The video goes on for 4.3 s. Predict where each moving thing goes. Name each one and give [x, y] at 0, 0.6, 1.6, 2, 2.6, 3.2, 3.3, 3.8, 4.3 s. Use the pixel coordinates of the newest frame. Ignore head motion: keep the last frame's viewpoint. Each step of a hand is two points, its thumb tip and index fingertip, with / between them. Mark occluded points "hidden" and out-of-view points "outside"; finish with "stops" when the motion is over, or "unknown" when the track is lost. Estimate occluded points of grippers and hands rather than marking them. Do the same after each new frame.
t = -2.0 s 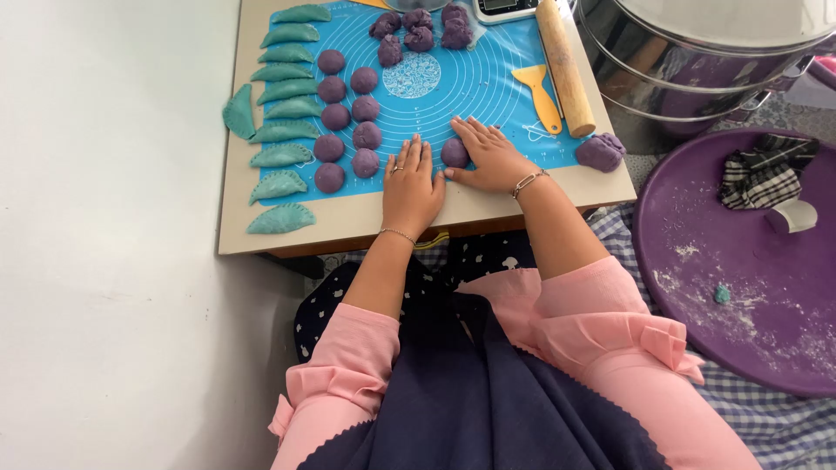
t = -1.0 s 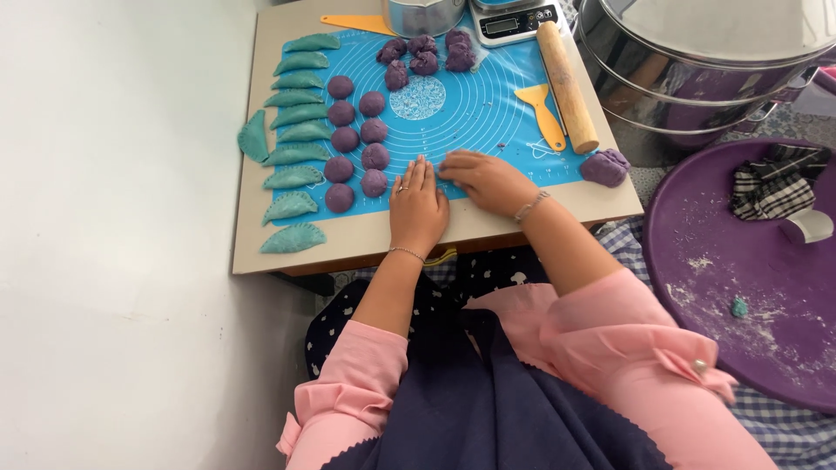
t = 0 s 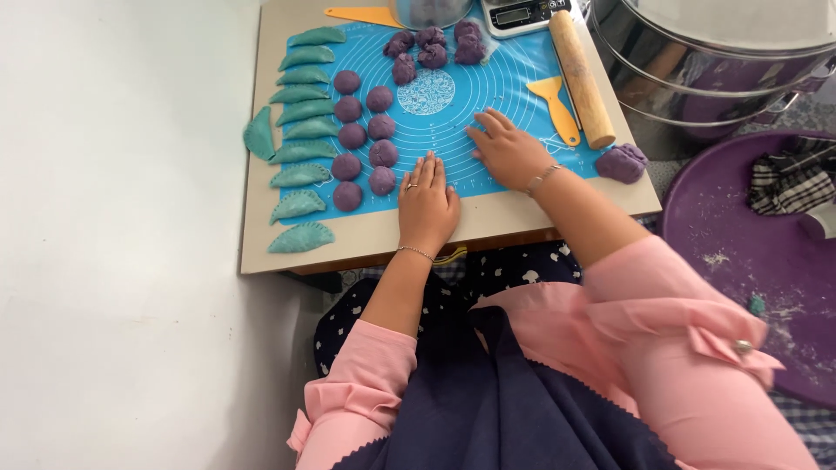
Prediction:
purple dough ball: hidden [480, 144] [484, 170] [477, 165] [467, 158] [468, 158] [474, 164] [465, 161] [465, 154]
right hand: [473, 153]/[470, 131] [468, 154]/[469, 128] [473, 183]/[461, 168] [456, 167]/[450, 149] [461, 173]/[444, 148] [461, 175]/[452, 150] [465, 181]/[458, 158] [461, 179]/[452, 146] [451, 174]/[451, 140]

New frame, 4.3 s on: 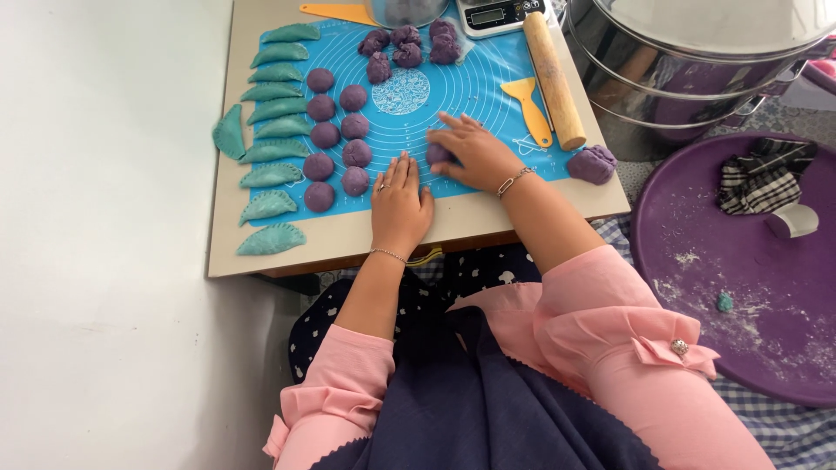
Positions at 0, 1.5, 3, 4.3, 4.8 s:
right hand: [425, 175]/[425, 140] [439, 153]/[434, 143] [433, 173]/[416, 155] [435, 180]/[425, 169] [436, 172]/[419, 154]

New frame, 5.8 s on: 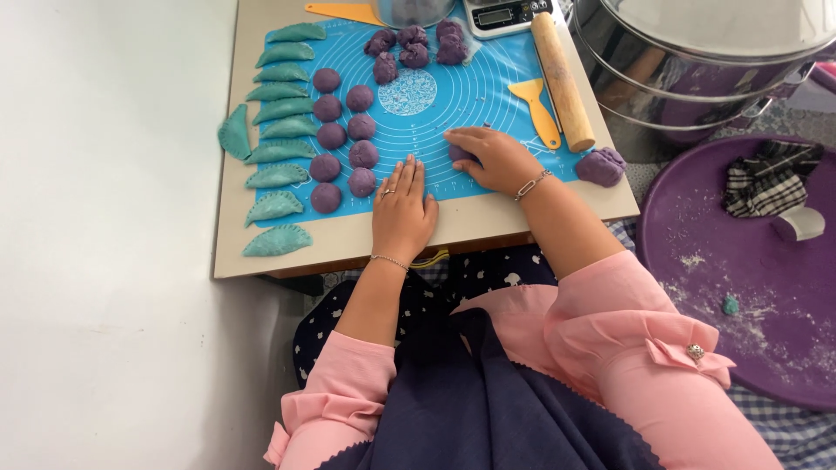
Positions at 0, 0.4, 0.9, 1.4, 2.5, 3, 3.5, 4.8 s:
purple dough ball: [460, 153] [454, 168] [451, 175] [446, 163] [451, 150] [451, 149] [459, 161] hidden
right hand: [454, 163]/[445, 139] [452, 180]/[439, 165] [444, 189]/[432, 170] [436, 180]/[427, 155] [442, 158]/[438, 139] [443, 158]/[440, 133] [450, 171]/[444, 152] [443, 180]/[441, 158]

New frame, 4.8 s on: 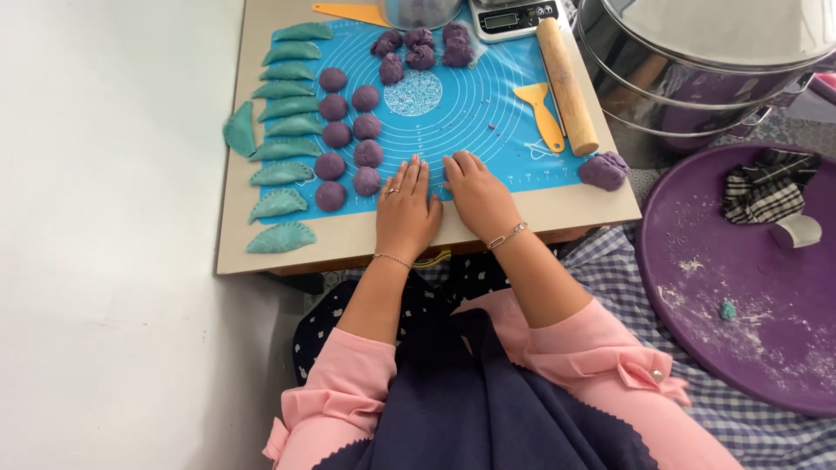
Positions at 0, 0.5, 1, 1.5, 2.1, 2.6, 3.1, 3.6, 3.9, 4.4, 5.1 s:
purple dough ball: hidden [465, 169] [465, 172] [455, 179] [455, 179] [455, 180] [455, 180] [461, 174] [459, 189] [463, 177] [462, 175]
right hand: [446, 182]/[445, 161] [458, 180]/[464, 150] [459, 181]/[460, 158] [450, 187]/[448, 169] [450, 185]/[448, 168] [450, 187]/[449, 168] [450, 188]/[449, 169] [456, 184]/[454, 161] [452, 196]/[447, 175] [455, 186]/[455, 163] [454, 184]/[456, 161]

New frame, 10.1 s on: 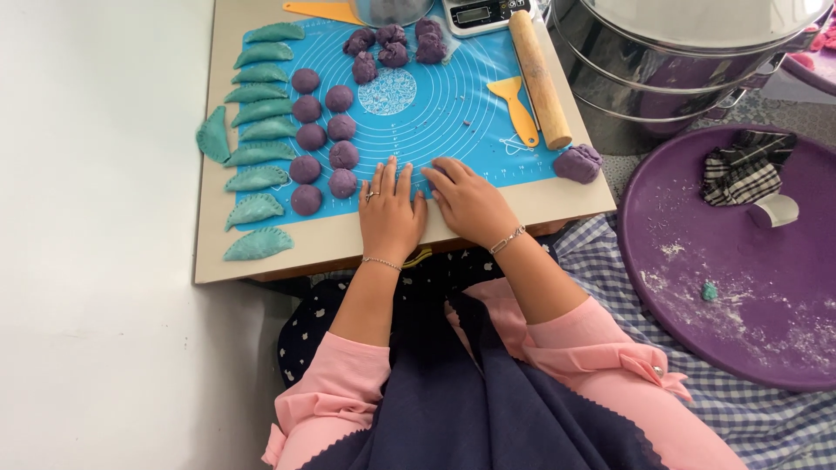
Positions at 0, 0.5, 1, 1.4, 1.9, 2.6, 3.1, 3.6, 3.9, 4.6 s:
right hand: [432, 191]/[423, 171] [429, 198]/[424, 172] [428, 197]/[424, 177] [432, 187]/[429, 164] [440, 186]/[432, 165] [437, 196]/[430, 176] [443, 182]/[443, 159] [440, 189]/[432, 163] [444, 177]/[440, 153] [436, 189]/[429, 170]

